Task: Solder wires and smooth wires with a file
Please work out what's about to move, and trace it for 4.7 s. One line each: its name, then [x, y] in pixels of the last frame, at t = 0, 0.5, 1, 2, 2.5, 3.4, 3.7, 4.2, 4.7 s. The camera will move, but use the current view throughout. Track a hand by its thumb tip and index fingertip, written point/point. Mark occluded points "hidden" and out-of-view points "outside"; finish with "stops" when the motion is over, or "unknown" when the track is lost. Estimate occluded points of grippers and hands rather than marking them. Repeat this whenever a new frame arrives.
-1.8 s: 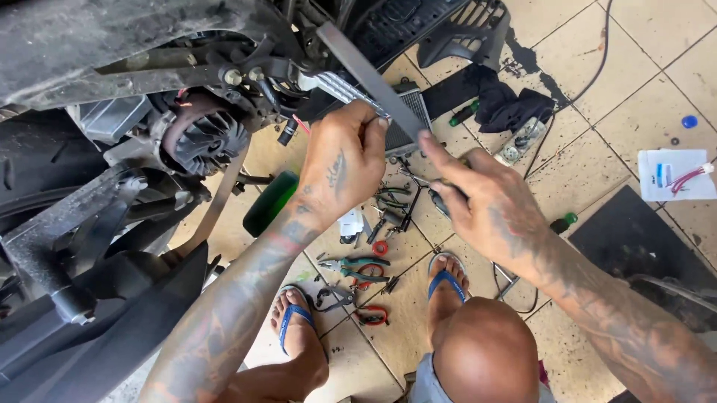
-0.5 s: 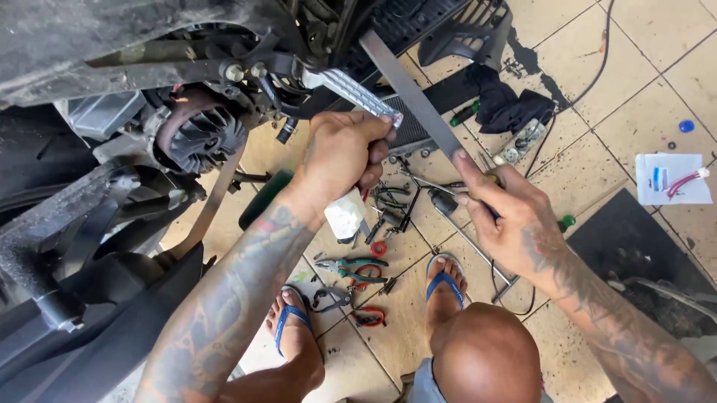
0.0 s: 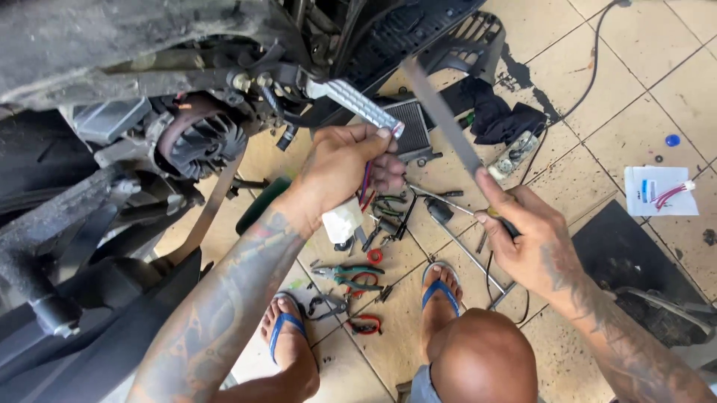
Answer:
flat metal file with yellow-black handle: [459, 146] [406, 119] [432, 132] [412, 124] [413, 121] [405, 121] [444, 130] [419, 124] [456, 137]
white connector with colored wires: [358, 193] [367, 205] [375, 196] [372, 196] [365, 195] [365, 197] [379, 198] [371, 194] [371, 193]
left hand: [389, 136]/[402, 150] [391, 130]/[392, 162] [392, 127]/[379, 164] [393, 123]/[381, 160] [386, 127]/[397, 152] [397, 130]/[396, 163] [398, 130]/[401, 165] [393, 125]/[392, 161] [394, 125]/[395, 160]
right hand: [486, 214]/[476, 169] [454, 189]/[434, 143] [477, 205]/[465, 161] [457, 196]/[444, 151] [458, 193]/[443, 158] [463, 192]/[436, 142] [483, 201]/[476, 160] [471, 195]/[449, 144] [492, 204]/[482, 160]

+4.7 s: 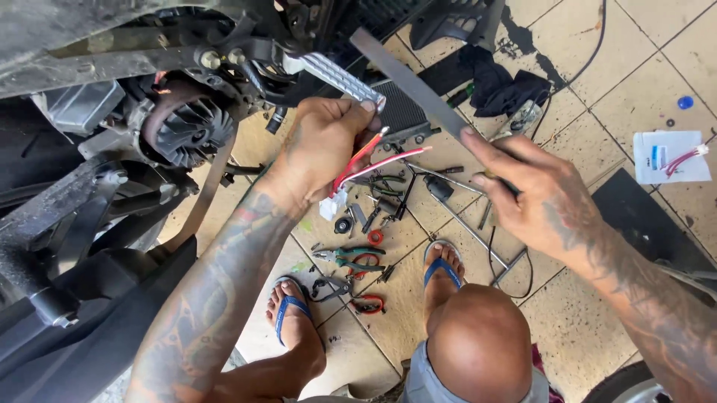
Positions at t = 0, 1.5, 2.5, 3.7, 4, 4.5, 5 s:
flat metal file with yellow-black handle: [437, 110] [416, 86] [418, 84] [388, 100] [395, 83] [394, 94] [382, 98]
white connector with colored wires: [351, 174] [367, 196] [338, 162] [332, 155] [328, 156] [329, 160] [329, 162]
left hand: [371, 100]/[374, 137] [394, 165]/[398, 172] [367, 118]/[365, 136] [372, 105]/[362, 130] [371, 102]/[373, 128] [374, 107]/[375, 129] [372, 109]/[374, 130]
right hand: [477, 179]/[464, 133] [402, 156]/[423, 151] [427, 154]/[441, 82] [438, 179]/[426, 128] [437, 177]/[434, 118] [440, 174]/[431, 124] [434, 169]/[414, 123]

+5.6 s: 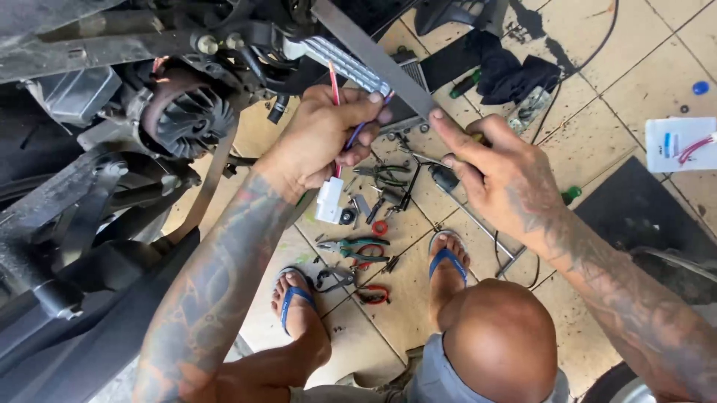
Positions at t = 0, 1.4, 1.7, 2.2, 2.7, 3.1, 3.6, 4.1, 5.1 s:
flat metal file with yellow-black handle: [403, 87] [481, 97] [445, 55] [406, 59] [377, 73] [394, 75] [414, 79] [424, 107] [401, 92]
white connector with colored wires: [337, 151] [360, 192] [346, 168] [340, 127] [347, 129] [352, 128] [341, 125] [342, 146] [347, 161]
left hand: [381, 99]/[382, 119] [391, 203]/[402, 196] [374, 153]/[376, 139] [360, 105]/[364, 95] [374, 100]/[374, 96] [370, 98]/[374, 86] [370, 88]/[346, 117] [376, 86]/[343, 122] [372, 85]/[376, 122]
right hand: [452, 159]/[439, 114] [433, 171]/[466, 165] [396, 124]/[427, 118] [425, 142]/[434, 70] [424, 156]/[413, 101] [436, 163]/[429, 106] [447, 172]/[448, 117] [457, 176]/[453, 130] [440, 172]/[434, 126]

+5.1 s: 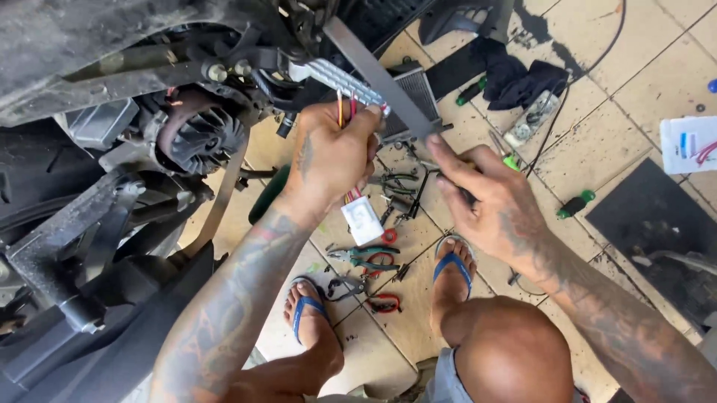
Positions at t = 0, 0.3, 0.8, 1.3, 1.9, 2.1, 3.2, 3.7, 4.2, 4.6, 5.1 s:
flat metal file with yellow-black handle: [403, 110] [425, 99] [386, 91] [472, 103] [366, 101] [393, 92] [461, 81] [413, 122] [427, 93] [384, 93] [420, 97]
white connector with colored wires: [352, 179] [356, 180] [355, 180] [366, 193] [382, 185] [378, 181] [390, 158] [378, 177] [334, 171] [325, 166] [330, 162]
left hand: [374, 105]/[379, 141] [382, 113]/[389, 140] [377, 106]/[384, 138] [404, 154]/[409, 168] [376, 217]/[363, 183] [389, 191]/[391, 170] [392, 147]/[404, 152] [373, 150]/[392, 158] [380, 131]/[373, 141] [388, 124]/[372, 133] [377, 122]/[363, 146]
right hand: [445, 186]/[437, 142] [459, 180]/[456, 135] [441, 166]/[420, 118] [436, 169]/[443, 144] [410, 168]/[407, 164] [400, 164]/[400, 165] [408, 163]/[429, 119] [392, 180]/[412, 151] [451, 175]/[461, 107] [440, 159]/[412, 104] [469, 168]/[447, 118]

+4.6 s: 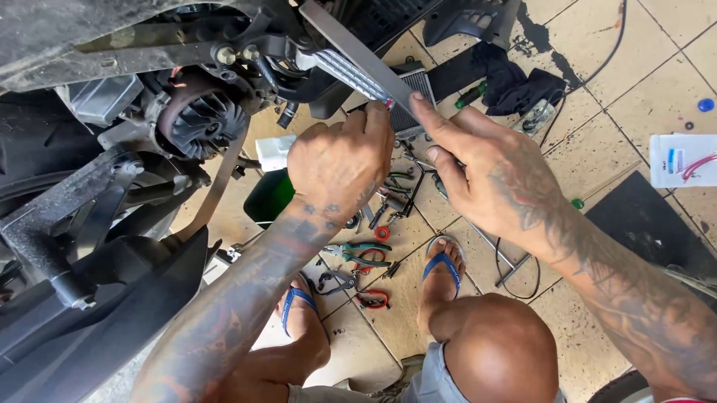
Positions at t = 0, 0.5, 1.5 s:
flat metal file with yellow-black handle: [387, 82] [421, 89] [409, 102]
white connector with colored wires: [325, 151] [330, 147] [357, 162]
left hand: [389, 113]/[372, 121] [378, 111]/[363, 134] [384, 107]/[392, 133]
right hand: [437, 150]/[413, 95] [464, 161]/[446, 111] [458, 162]/[440, 117]

